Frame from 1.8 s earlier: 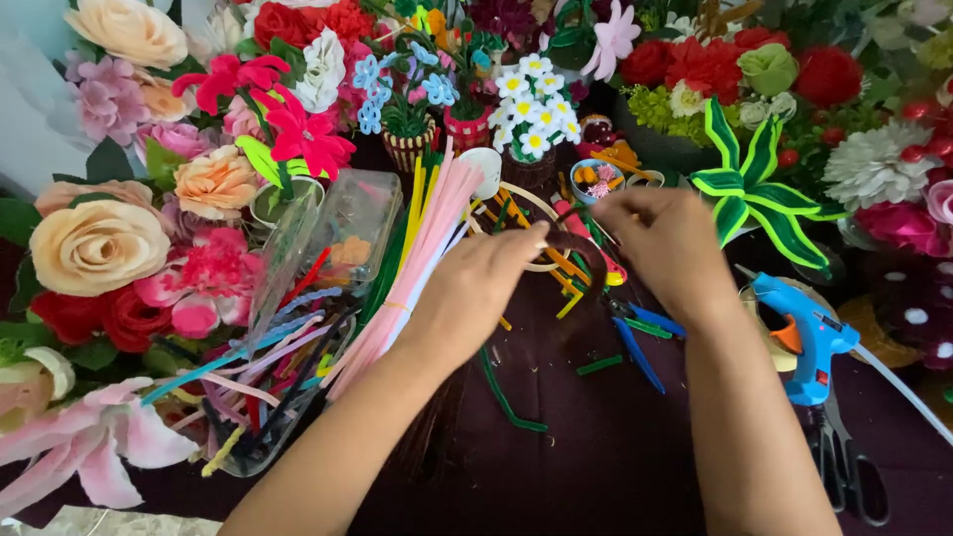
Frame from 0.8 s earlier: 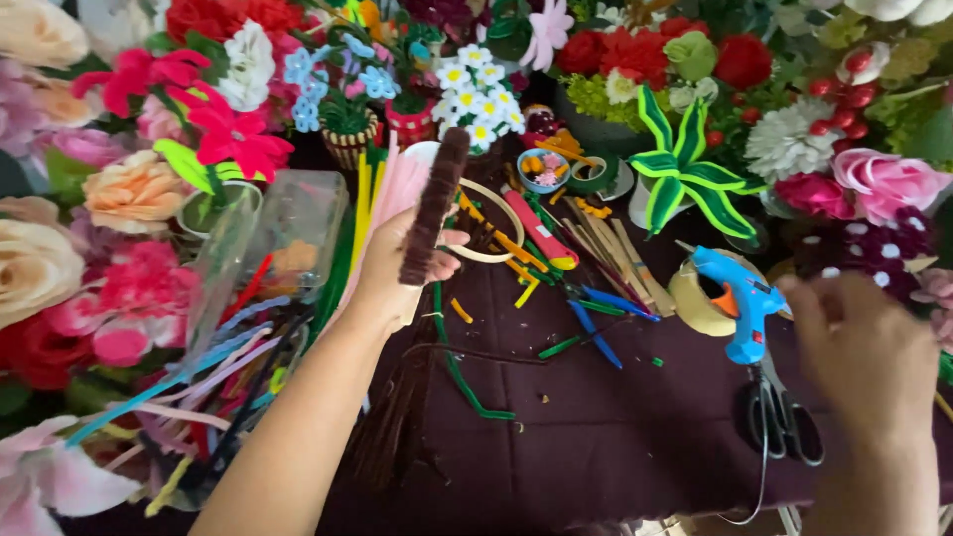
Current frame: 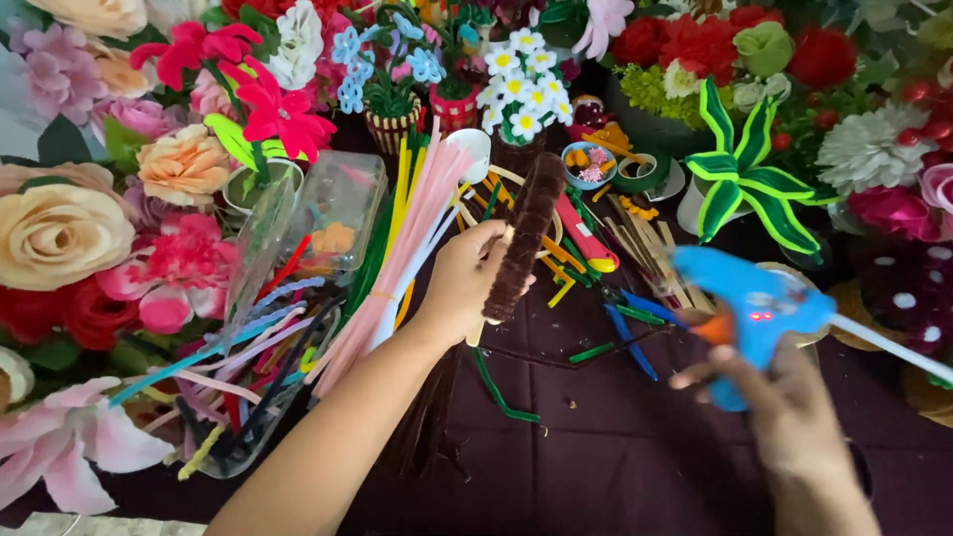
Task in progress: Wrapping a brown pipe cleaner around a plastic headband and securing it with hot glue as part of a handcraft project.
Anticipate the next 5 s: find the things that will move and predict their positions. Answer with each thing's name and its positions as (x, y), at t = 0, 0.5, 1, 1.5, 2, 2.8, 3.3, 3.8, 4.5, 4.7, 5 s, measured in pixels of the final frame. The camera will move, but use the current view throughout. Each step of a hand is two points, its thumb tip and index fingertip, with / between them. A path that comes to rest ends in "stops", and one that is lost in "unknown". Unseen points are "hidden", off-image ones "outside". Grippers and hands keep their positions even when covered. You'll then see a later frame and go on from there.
headband wrapped in brown pipe cleaner: (536, 201) (573, 188) (578, 198) stops
blue hot glue gun: (752, 308) (571, 298) (557, 297) (558, 295) (557, 295) (555, 296) (555, 295) (553, 296) stops
left hand: (510, 237)/(528, 250) (501, 243)/(518, 227) (511, 246)/(530, 241) (512, 246)/(522, 229) stops
right hand: (718, 349)/(708, 314) (587, 340)/(607, 298) (580, 334)/(589, 294) (584, 333)/(587, 295) (589, 340)/(589, 295) (599, 335)/(591, 300) (591, 337)/(588, 297) (592, 340)/(591, 297) (599, 341)/(593, 301) (595, 342)/(592, 304) (606, 341)/(590, 301)

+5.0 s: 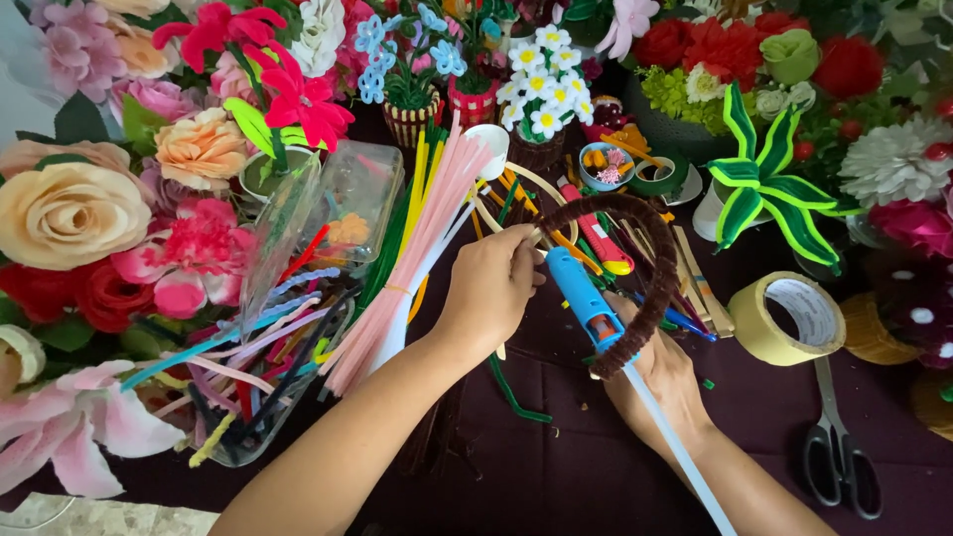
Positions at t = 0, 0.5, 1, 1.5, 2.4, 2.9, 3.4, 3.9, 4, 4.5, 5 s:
headband wrapped in brown pipe cleaner: (602, 203) (603, 202) (603, 203) (602, 203) (594, 188) (568, 156) (557, 148) (560, 160) (558, 157) (545, 145) (532, 127)
blue hot glue gun: (587, 302) (588, 302) (587, 301) (586, 301) (694, 318) (817, 311) (791, 313) stops
brown pipe cleaner: hidden hidden hidden hidden (534, 357) (534, 357) (534, 357) (601, 361) (639, 351) (562, 246) (544, 238)
left hand: (529, 245)/(544, 235) (529, 244)/(545, 234) (532, 244)/(544, 235) (531, 246)/(546, 238) (518, 236)/(528, 213) (488, 214)/(502, 193) (481, 209)/(494, 184) (487, 214)/(492, 196) (485, 212)/(490, 195) (479, 206)/(483, 194) (473, 202)/(477, 189)
right hand: (621, 345)/(608, 304) (614, 347)/(612, 308) (616, 344)/(610, 305) (613, 343)/(614, 314) (667, 346)/(659, 347) (797, 319)/(809, 377) (752, 327)/(723, 299) (451, 351)/(466, 351) (468, 332)/(473, 326) (518, 235)/(517, 240) (515, 256)/(506, 219)

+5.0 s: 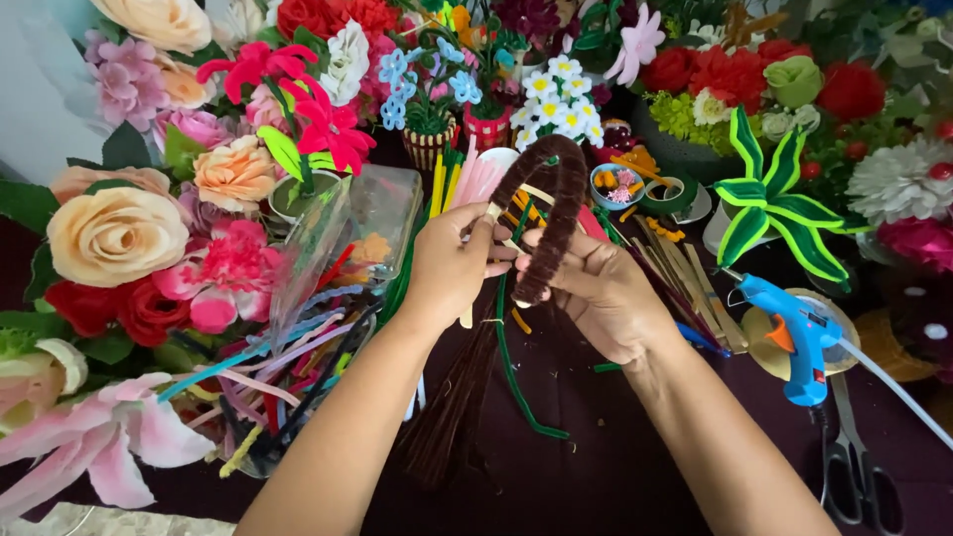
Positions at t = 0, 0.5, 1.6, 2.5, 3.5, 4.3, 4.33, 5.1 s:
headband wrapped in brown pipe cleaner: (543, 152) (549, 161) (594, 201) (607, 207) (610, 211) (600, 198) (599, 196) (597, 170)
brown pipe cleaner: (558, 256) (541, 261) (549, 283) (564, 290) hidden hidden hidden hidden
left hand: (488, 222)/(491, 210) (493, 225)/(499, 213) (529, 238)/(537, 224) (539, 240)/(552, 235) (543, 237)/(562, 257) (531, 232)/(552, 252) stops
right hand: (530, 273)/(520, 238) (526, 268)/(526, 242) (545, 234)/(550, 246) (555, 233)/(556, 243) (561, 239)/(559, 238) (552, 243)/(551, 231) (553, 242)/(552, 230) (558, 240)/(561, 242)

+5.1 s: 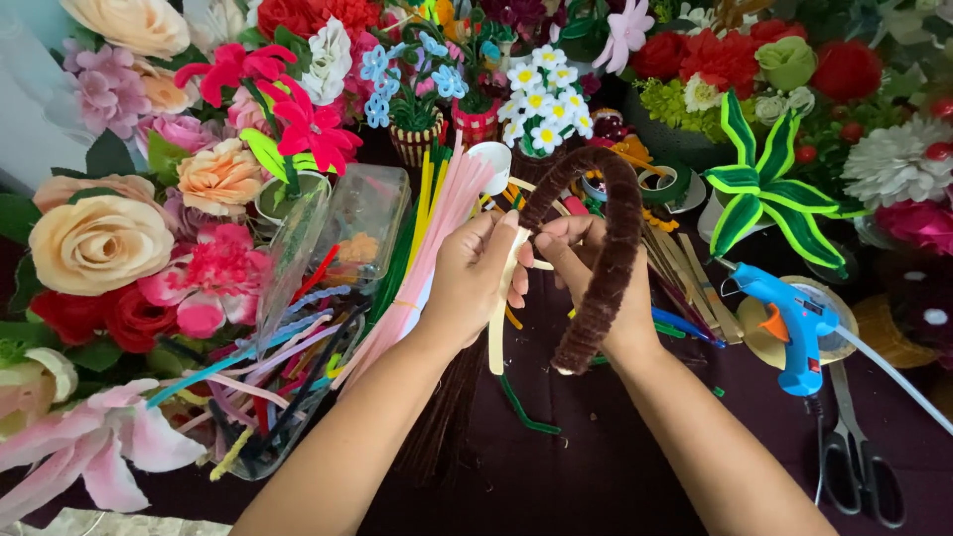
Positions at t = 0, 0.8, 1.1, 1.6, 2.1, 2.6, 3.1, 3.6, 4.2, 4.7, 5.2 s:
headband wrapped in brown pipe cleaner: (578, 161) (593, 225) (611, 275) (615, 318) (535, 255) (541, 262) (552, 257) (576, 255) (563, 217) (574, 208) (566, 166)
brown pipe cleaner: hidden hidden hidden hidden hidden hidden hidden (581, 241) (621, 212) (592, 233) (628, 155)
left hand: (513, 221)/(534, 241) (530, 239)/(542, 250) (542, 262)/(544, 285) (524, 249)/(515, 258) (521, 245)/(538, 256) (529, 264)/(548, 266) (532, 272)/(549, 270) (532, 276)/(547, 284) (511, 248)/(528, 249) (521, 247)/(540, 247) (535, 232)/(545, 213)
right hand: (541, 233)/(545, 236) (547, 253)/(553, 272) (557, 253)/(548, 272) (548, 227)/(534, 246) (552, 227)/(546, 243) (544, 231)/(543, 241) (578, 221)/(547, 241) (604, 220)/(610, 219) (698, 176)/(704, 229) (660, 206)/(635, 214) (568, 221)/(555, 219)

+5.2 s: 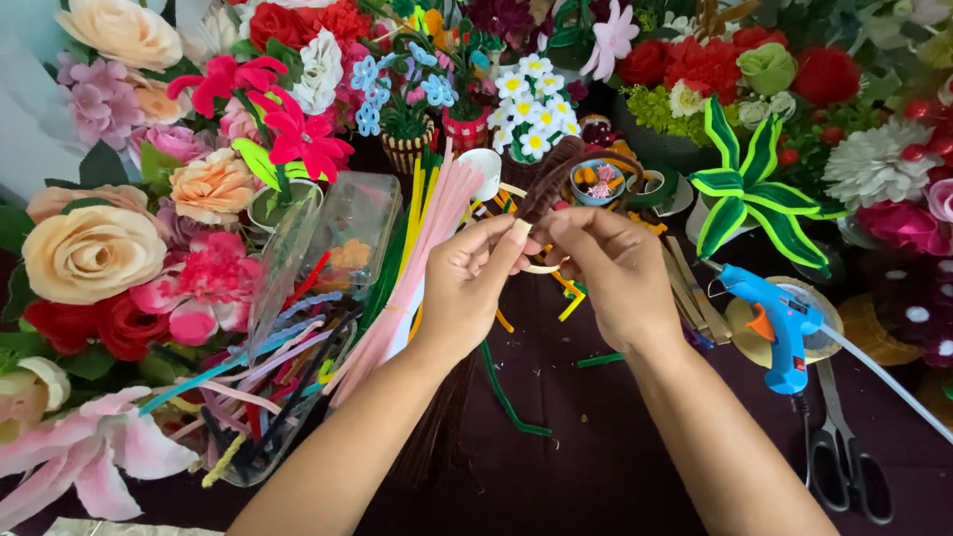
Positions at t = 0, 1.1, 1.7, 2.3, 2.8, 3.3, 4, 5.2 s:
headband wrapped in brown pipe cleaner: (554, 171) (559, 170) (558, 174) (551, 172) (544, 176) (553, 174) (564, 173) (581, 186)
brown pipe cleaner: (614, 161) (624, 177) (619, 175) (608, 170) (691, 281) (544, 233) hidden hidden
left hand: (524, 236)/(535, 218) (529, 245)/(536, 219) (524, 247)/(534, 220) (521, 244)/(530, 218) (514, 239)/(525, 215) (517, 239)/(528, 218) (505, 227)/(510, 208) (518, 230)/(509, 193)
right hand: (557, 226)/(545, 224) (535, 235)/(536, 235) (536, 234)/(535, 237) (610, 200)/(592, 201) (547, 232)/(538, 237) (530, 232)/(531, 222) (520, 250)/(526, 239) (532, 238)/(532, 223)

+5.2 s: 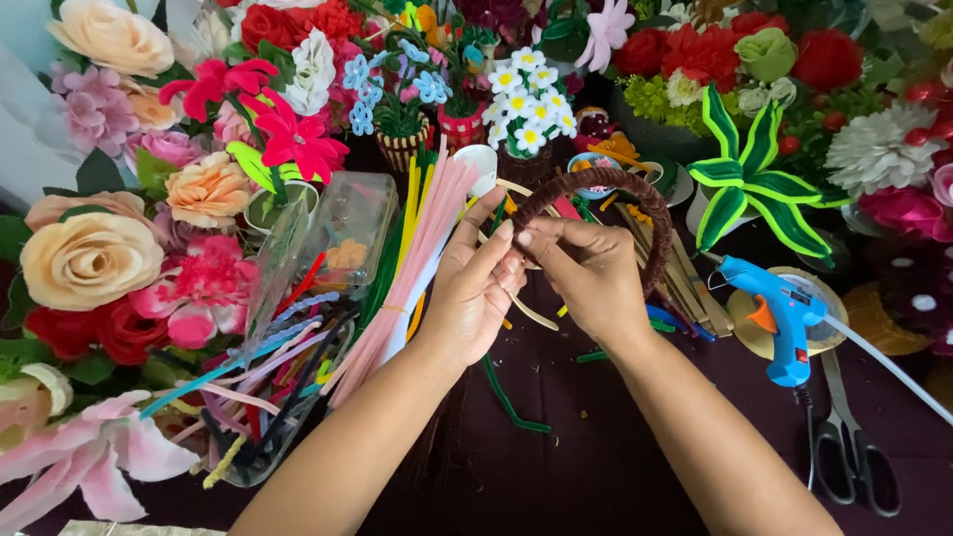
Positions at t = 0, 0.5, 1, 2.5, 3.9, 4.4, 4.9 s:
headband wrapped in brown pipe cleaner: (573, 180) (578, 184) (575, 187) (575, 185) (542, 176) (550, 206) (586, 290)
brown pipe cleaner: hidden hidden hidden hidden hidden (550, 235) (556, 279)
left hand: (509, 227)/(501, 190) (517, 234)/(509, 193) (518, 237)/(506, 196) (514, 232)/(502, 200) (506, 229)/(512, 234) (519, 235)/(524, 221) (540, 297)/(552, 281)
right hand: (525, 234)/(525, 219) (529, 236)/(526, 226) (525, 235)/(521, 234) (525, 230)/(521, 240) (524, 235)/(519, 223) (553, 220)/(550, 226) (559, 283)/(544, 319)

